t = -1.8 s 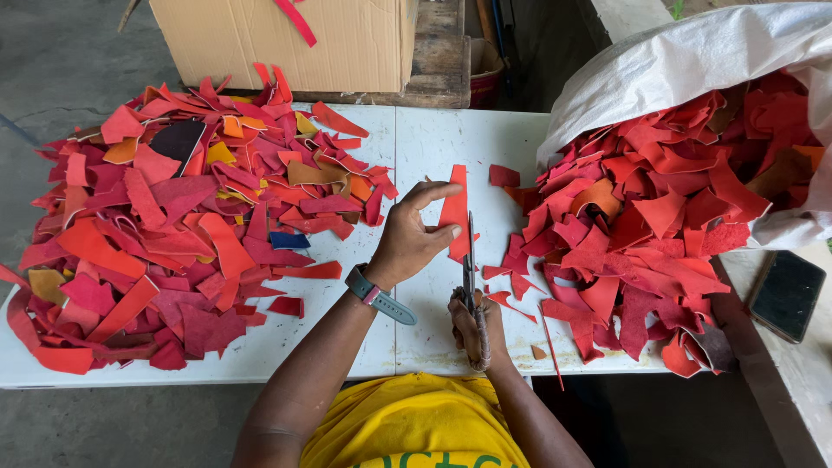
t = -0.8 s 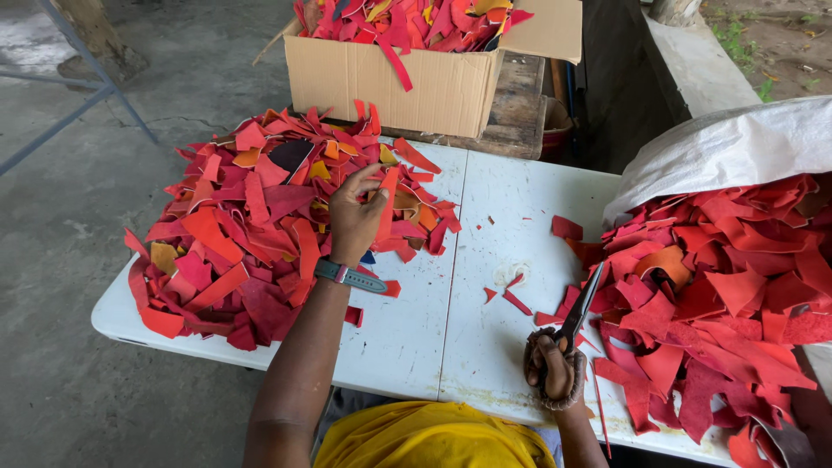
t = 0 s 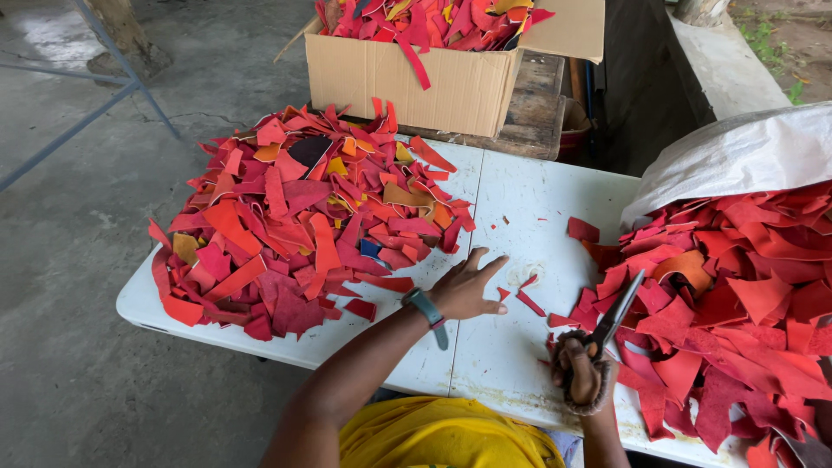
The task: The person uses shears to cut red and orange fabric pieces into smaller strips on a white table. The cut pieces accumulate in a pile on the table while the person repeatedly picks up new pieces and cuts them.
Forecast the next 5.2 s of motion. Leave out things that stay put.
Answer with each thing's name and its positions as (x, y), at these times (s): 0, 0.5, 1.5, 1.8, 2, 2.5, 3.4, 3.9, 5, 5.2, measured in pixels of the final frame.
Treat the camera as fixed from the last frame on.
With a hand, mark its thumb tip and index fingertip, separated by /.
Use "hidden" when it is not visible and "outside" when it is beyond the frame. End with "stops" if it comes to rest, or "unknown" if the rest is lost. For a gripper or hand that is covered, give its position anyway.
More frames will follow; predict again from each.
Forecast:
metal shears: (605, 330) (627, 325) (679, 332) (678, 342) (683, 340) (610, 315) (623, 327) (649, 330) (589, 302) (586, 305)
orange fabric piece: hidden hidden hidden hidden hidden (549, 357) (534, 334) (564, 299) (525, 323) (523, 340)
large jagged orange-red fabric piece: hidden hidden hidden hidden hidden (551, 306) (504, 274) stops
small red fabric trimmings: (528, 300) (539, 326) (558, 333) (558, 333) (558, 333) hidden hidden hidden hidden hidden
left hand: (502, 313)/(502, 257) (532, 351)/(537, 307) (568, 254)/(568, 231) (618, 257)/(630, 217) (620, 278)/(629, 272) (557, 350)/(551, 351) (528, 314)/(552, 315) (553, 293)/(548, 290) (521, 335)/(514, 322) (518, 340)/(509, 332)
right hand: (572, 338)/(566, 359) (597, 331)/(586, 341) (645, 342)/(633, 355) (643, 346)/(631, 358) (650, 341)/(638, 354) (591, 320)/(590, 328) (592, 340)/(585, 349) (610, 337)/(601, 352) (543, 320)/(543, 323) (538, 319)/(540, 322)

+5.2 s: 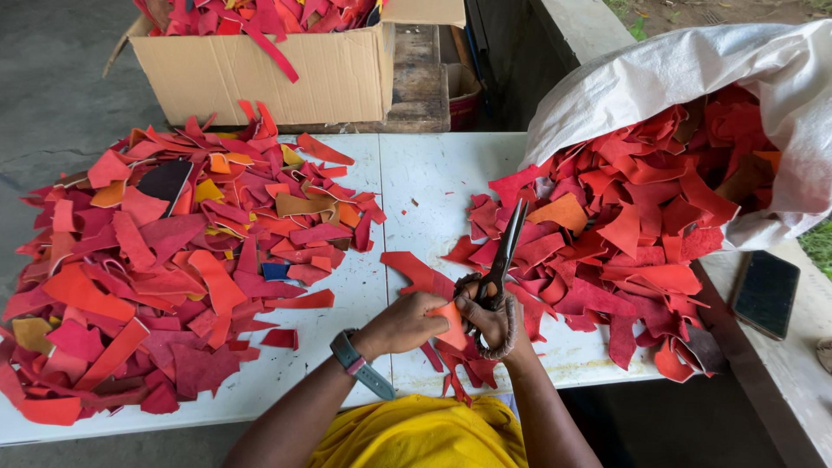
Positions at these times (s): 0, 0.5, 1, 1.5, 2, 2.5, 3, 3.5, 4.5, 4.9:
metal shears: (498, 273) (519, 262) (490, 278) (459, 298) (459, 291) (469, 295) (487, 299) (520, 291) stops
orange fabric piece: (450, 324) (458, 295) (423, 223) (434, 229) (434, 231) (456, 251) (476, 274) (298, 224) stops
large jagged orange-red fabric piece: (416, 270) (416, 270) (416, 270) (416, 270) (416, 270) (416, 270) (416, 270) (416, 270) (455, 233) (453, 225)
left hand: (445, 326)/(436, 320) (448, 316)/(460, 314) (434, 250)/(442, 221) (444, 247)/(443, 214) (449, 256)/(447, 218) (463, 278)/(466, 239) (475, 294)/(478, 260) (390, 254)/(392, 230) (441, 248)/(433, 206) (426, 246)/(426, 192)
right hand: (459, 299)/(462, 301) (472, 297)/(478, 286) (469, 305)/(464, 310) (444, 324)/(443, 314) (444, 317)/(443, 322) (452, 314)/(451, 321) (469, 310)/(466, 329) (499, 298)/(495, 317) (494, 295)/(489, 311) (494, 295)/(490, 315)

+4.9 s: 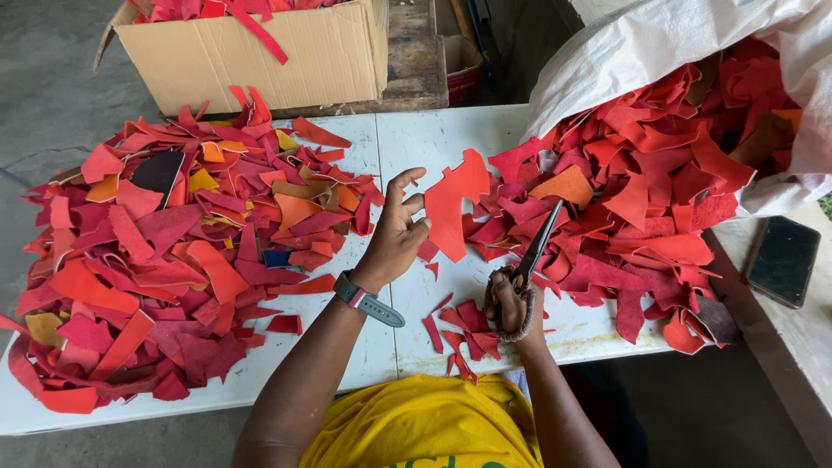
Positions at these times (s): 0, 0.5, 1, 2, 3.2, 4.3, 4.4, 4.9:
metal shears: (528, 265) (502, 274) (462, 281) (475, 280) (478, 274) (525, 265) (519, 266) (466, 281)
large jagged orange-red fabric piece: (452, 203) (447, 188) (438, 195) (461, 231) (459, 263) (315, 194) stops
left hand: (427, 225)/(424, 170) (433, 223)/(439, 194) (441, 223)/(440, 186) (460, 259)/(461, 221) (462, 274)/(464, 237) (452, 222)/(447, 211) (447, 222)/(438, 198) (452, 227)/(449, 197)
right hand: (500, 273)/(497, 294) (476, 290)/(479, 298) (449, 312)/(446, 301) (452, 292)/(453, 301) (460, 294)/(457, 306) (494, 275)/(495, 298) (489, 277)/(492, 298) (448, 302)/(447, 296)

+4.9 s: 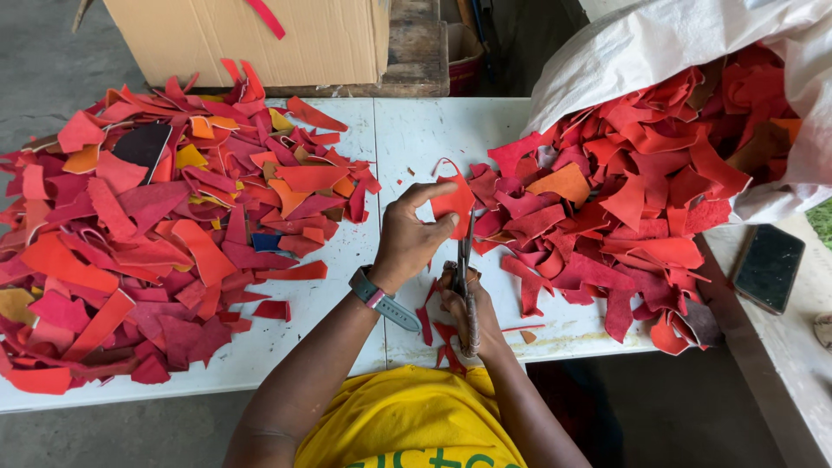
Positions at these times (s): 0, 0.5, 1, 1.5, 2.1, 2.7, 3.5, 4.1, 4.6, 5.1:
metal shears: (464, 273) (466, 268) (480, 269) (478, 273) (511, 258) (486, 266) (462, 273) (466, 267) (475, 264) (551, 252)
small orange-red fabric piece: (452, 204) (456, 217) (467, 239) (442, 223) (337, 198) stops
squarish pink-red fabric piece: (416, 228) (416, 228) (416, 228) (416, 228) (416, 228) (437, 203) (443, 216) (450, 232) (413, 212) (292, 197)
left hand: (456, 217)/(454, 186) (460, 232)/(461, 200) (469, 254)/(471, 222) (429, 235)/(453, 214) (409, 234)/(405, 206) (418, 204)/(409, 174) (450, 226)/(452, 197) (458, 244)/(461, 211) (421, 220)/(419, 194) (468, 236)/(475, 223)
right hand: (446, 293)/(444, 287) (447, 284)/(445, 293) (458, 283)/(453, 300) (464, 291)/(457, 296) (488, 274)/(485, 292) (470, 288)/(467, 288) (444, 290)/(444, 290) (448, 285)/(446, 296) (456, 284)/(452, 300) (526, 261)/(519, 278)

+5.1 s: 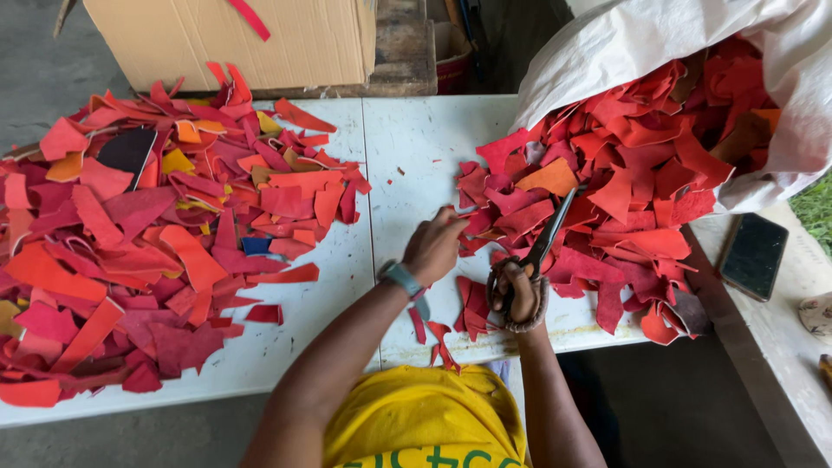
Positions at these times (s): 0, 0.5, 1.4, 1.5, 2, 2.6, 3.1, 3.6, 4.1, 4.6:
metal shears: (537, 254) (534, 256) (496, 260) (480, 269) (438, 279) (441, 280) (444, 282) (457, 277) stops
long pink-red fabric strip: hidden (436, 240) (409, 210) (406, 207) (402, 200) (416, 223) (424, 239) (437, 251) stops
left hand: (455, 240)/(461, 227) (414, 233)/(412, 229) (414, 227)/(415, 195) (412, 228)/(413, 190) (417, 223)/(415, 180) (428, 241)/(426, 198) (432, 251)/(431, 208) (440, 260)/(443, 219) (440, 267)/(444, 226) (438, 262)/(440, 225)
right hand: (513, 263)/(507, 280) (507, 268)/(503, 288) (473, 280)/(470, 293) (457, 290)/(453, 295) (423, 300)/(423, 303) (423, 297)/(424, 309) (426, 298)/(425, 311) stops

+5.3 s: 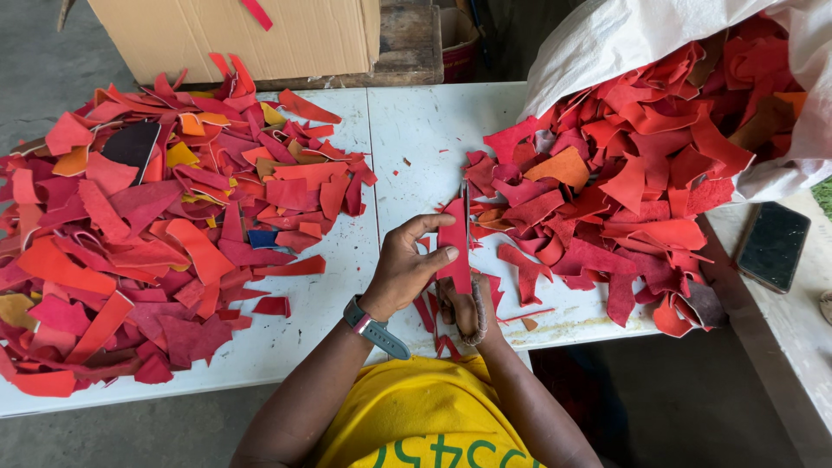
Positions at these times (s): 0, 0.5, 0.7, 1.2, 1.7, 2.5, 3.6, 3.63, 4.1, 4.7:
metal shears: (468, 260) (528, 253) (571, 242) (565, 249) (561, 249) (538, 257) (474, 274) (471, 271) (468, 259) (466, 268)
long pink-red fabric strip: (454, 244) (366, 175) (322, 186) stops
diamond-shaped crimson fabric piece: hidden hidden hidden (473, 206) (462, 197) (426, 225) (434, 202) (436, 201) (453, 210) (430, 221)
left hand: (457, 253)/(454, 223) (368, 182)/(357, 152) (368, 212)/(350, 172) (469, 216)/(472, 194) (435, 177)/(434, 176) (420, 217)/(420, 212) (433, 223)/(431, 196) (435, 224)/(433, 193) (442, 236)/(427, 180) (429, 229)/(428, 208)
right hand: (447, 278)/(445, 293) (508, 265)/(501, 286) (545, 252)/(537, 271) (544, 258)/(536, 273) (538, 259)/(530, 276) (515, 260)/(510, 273) (460, 289)/(457, 291) (457, 290)/(454, 291) (449, 280)/(444, 284) (456, 288)/(453, 292)

